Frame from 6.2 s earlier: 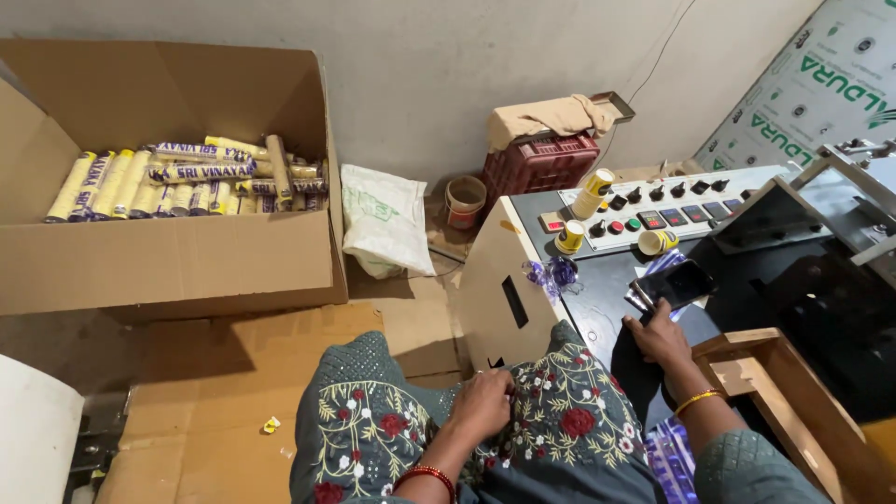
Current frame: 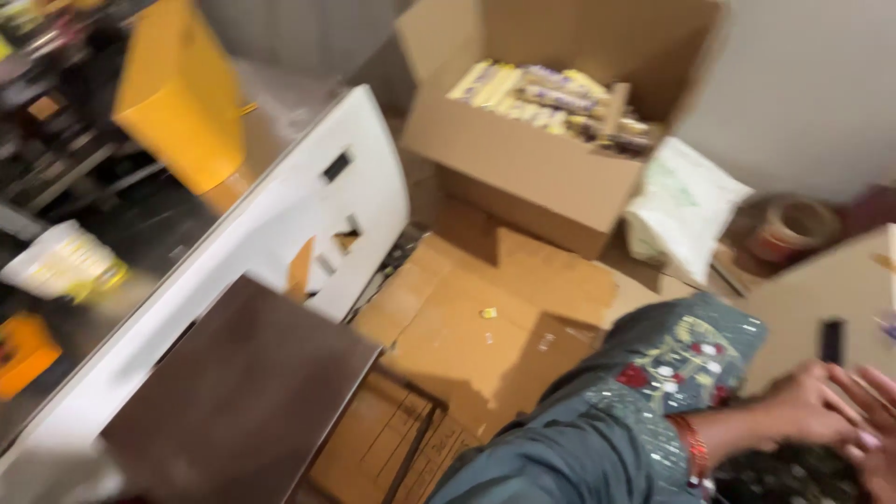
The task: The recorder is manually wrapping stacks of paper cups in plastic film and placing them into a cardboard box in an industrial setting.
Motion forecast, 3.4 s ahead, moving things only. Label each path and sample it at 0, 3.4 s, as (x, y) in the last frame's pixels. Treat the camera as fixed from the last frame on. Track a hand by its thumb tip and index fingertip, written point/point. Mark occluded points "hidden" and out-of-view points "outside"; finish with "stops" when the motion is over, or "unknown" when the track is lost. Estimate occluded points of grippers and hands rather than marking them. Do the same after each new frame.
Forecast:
left hand: (869, 439)/(843, 389) (836, 380)/(812, 364)
right hand: outside/(865, 380) (876, 408)/(846, 387)

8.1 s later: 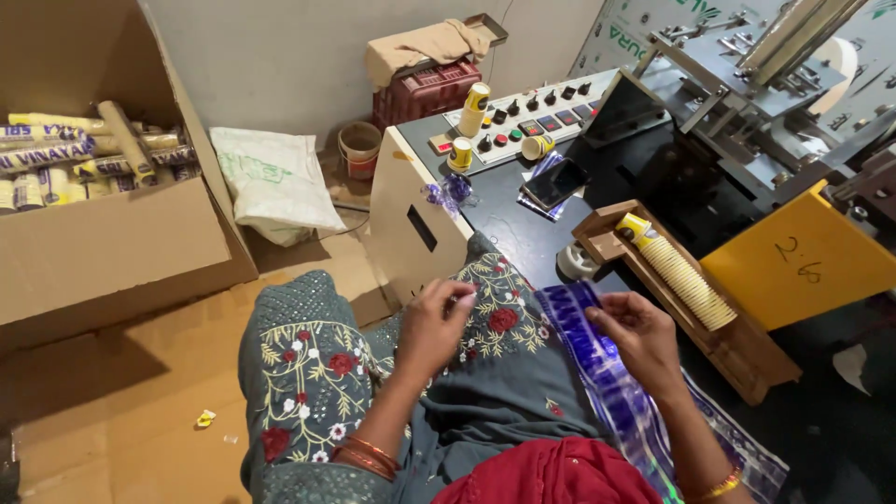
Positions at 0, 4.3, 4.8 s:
clear plastic sleeve with purple print: (608, 371) (498, 305) (516, 323)
left hand: (472, 298)/(471, 288) (434, 270)/(443, 280) (361, 266)/(354, 256)
right hand: (593, 315)/(596, 304) (546, 286)/(547, 279) unknown

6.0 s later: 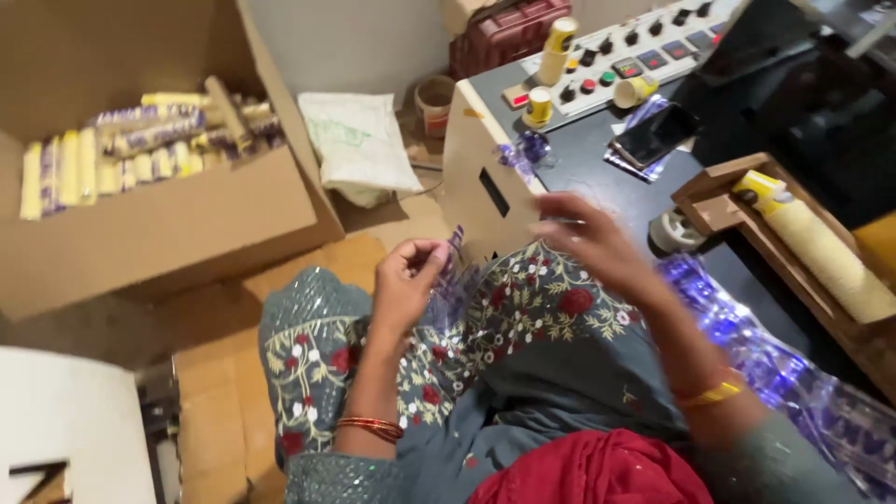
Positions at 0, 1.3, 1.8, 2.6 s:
left hand: (441, 249)/(443, 245) (426, 270)/(421, 285) (441, 272)/(442, 277) (452, 284)/(430, 297)
right hand: (548, 230)/(539, 201) (460, 259)/(464, 259) (470, 251)/(472, 248) (458, 265)/(461, 272)

